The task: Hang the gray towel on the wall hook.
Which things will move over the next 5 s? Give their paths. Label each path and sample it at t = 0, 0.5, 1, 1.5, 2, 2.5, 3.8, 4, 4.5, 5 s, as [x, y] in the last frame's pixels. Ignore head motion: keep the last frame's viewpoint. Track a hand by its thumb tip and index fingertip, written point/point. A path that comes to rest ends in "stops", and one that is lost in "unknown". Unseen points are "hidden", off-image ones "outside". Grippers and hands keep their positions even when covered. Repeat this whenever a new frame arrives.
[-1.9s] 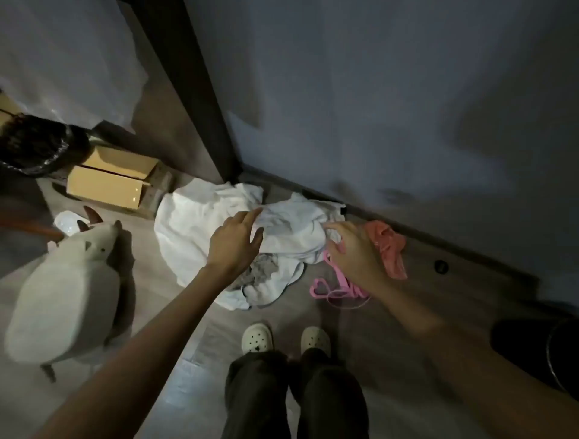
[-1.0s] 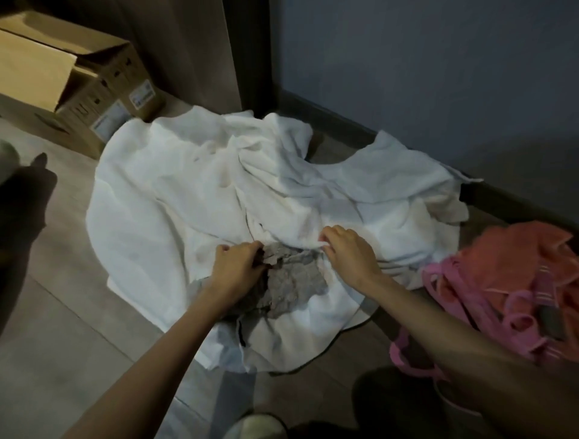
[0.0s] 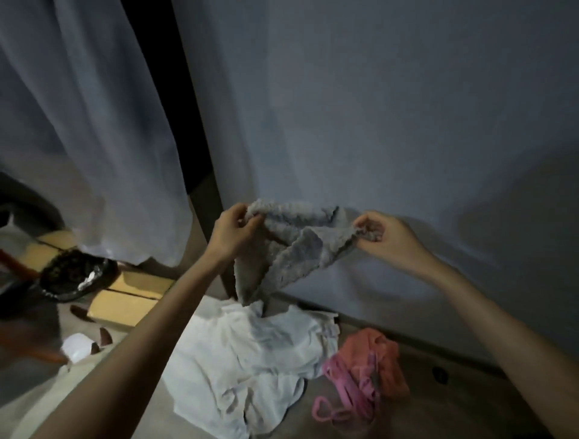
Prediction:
gray textured towel: [289, 246] [446, 71] outside outside hidden hidden hidden hidden hidden hidden
left hand: [261, 215]/[254, 224] [495, 1]/[482, 3] outside unknown
right hand: [355, 244]/[352, 233] [469, 82]/[480, 47] unknown

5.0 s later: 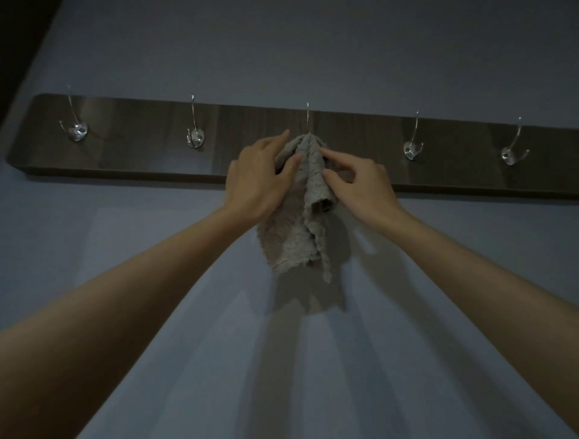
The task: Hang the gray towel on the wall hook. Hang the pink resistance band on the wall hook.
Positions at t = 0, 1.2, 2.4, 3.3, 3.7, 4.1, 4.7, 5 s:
gray textured towel: [299, 210] hidden hidden hidden hidden hidden hidden [301, 196]

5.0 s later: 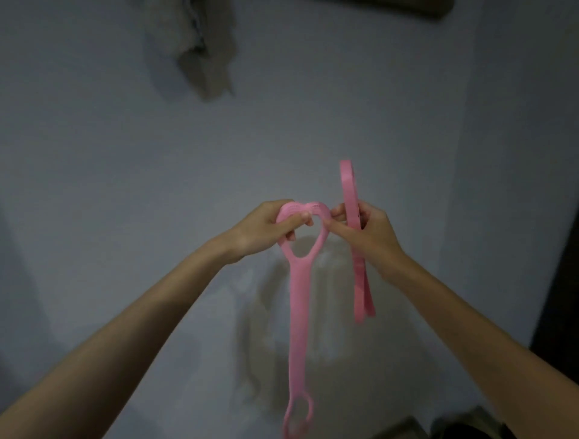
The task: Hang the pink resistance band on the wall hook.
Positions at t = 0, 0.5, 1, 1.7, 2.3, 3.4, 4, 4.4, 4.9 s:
pink resistance band with heart handles: [299, 321] [397, 228] [397, 153] [380, 89] [362, 50] [359, 54] [356, 56] [363, 40] [363, 40]
folded pink loop resistance band: [356, 240] [443, 138] [461, 61] [419, 10] outside outside [403, 4] [441, 18] [446, 26]
left hand: [306, 213]/[311, 222] [372, 126]/[373, 117] [393, 29]/[383, 25] outside outside outside outside outside [411, 5]/outside
right hand: [324, 223]/[332, 216] [404, 122]/[406, 113] [421, 39]/[429, 32] outside outside outside outside outside outside

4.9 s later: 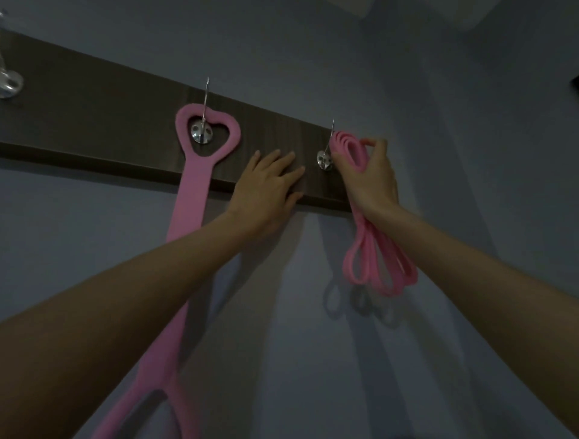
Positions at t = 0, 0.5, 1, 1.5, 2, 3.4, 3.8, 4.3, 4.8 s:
folded pink loop resistance band: [366, 215] [351, 218] [351, 223] [344, 222] [332, 223] hidden hidden hidden hidden
left hand: [300, 190]/[303, 161] [294, 188]/[299, 162] [287, 187]/[295, 167] [284, 186]/[295, 169] [287, 211]/[289, 186] unknown
right hand: [334, 149]/[361, 145] [318, 162]/[342, 158] [323, 168]/[348, 156] [321, 171]/[342, 166] [326, 207]/[340, 185] unknown

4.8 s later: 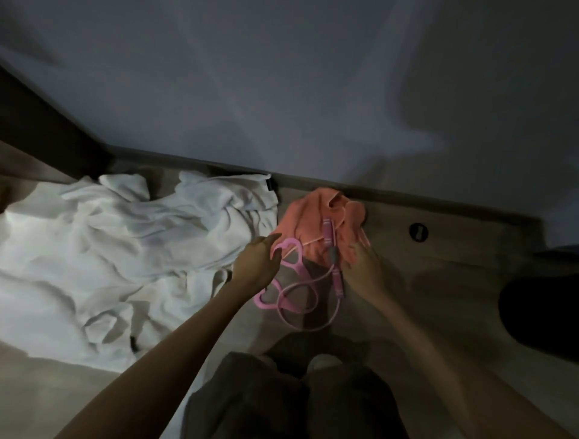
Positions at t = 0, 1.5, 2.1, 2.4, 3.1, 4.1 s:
left hand: [280, 249]/[280, 233] [524, 80]/[408, 49] unknown

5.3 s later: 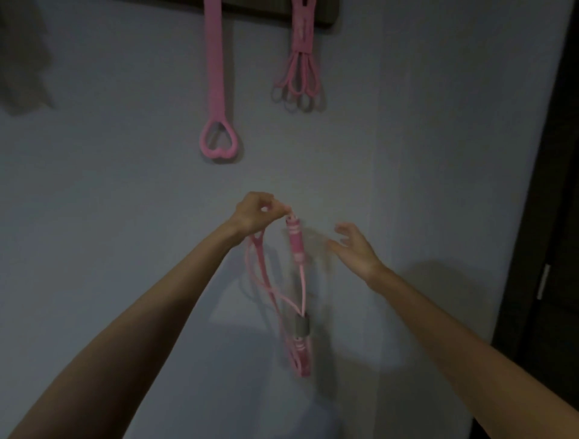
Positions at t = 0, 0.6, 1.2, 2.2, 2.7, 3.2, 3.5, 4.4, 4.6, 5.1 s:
folded pink loop resistance band: [302, 38] [302, 38] [302, 38] [302, 38] [302, 38] [302, 38] [302, 38] [300, 34] [298, 26] [323, 2]
pink resistance band with heart handles: [269, 285] [243, 300] [249, 236] [253, 126] [258, 87] [248, 105] [263, 127] [264, 142] [265, 138] [255, 141]
pink figure-eight tube expander with foam grips: [300, 317] [308, 317] [267, 267] [313, 125] [308, 84] [318, 107] [310, 112] [302, 103] [293, 104] [300, 102]
left hand: [292, 208]/[287, 217] [270, 207]/[271, 218] [266, 122]/[271, 132] outside/[277, 5] outside outside [289, 28]/[285, 34] [282, 51]/[278, 49] [272, 46]/[268, 50] [273, 49]/[266, 55]
right hand: [325, 241]/[335, 226] [316, 195]/[312, 195] [294, 108]/[287, 112] outside outside outside [320, 15]/[322, 5] [296, 59]/[300, 58] [293, 52]/[296, 48] [310, 10]/[311, 18]

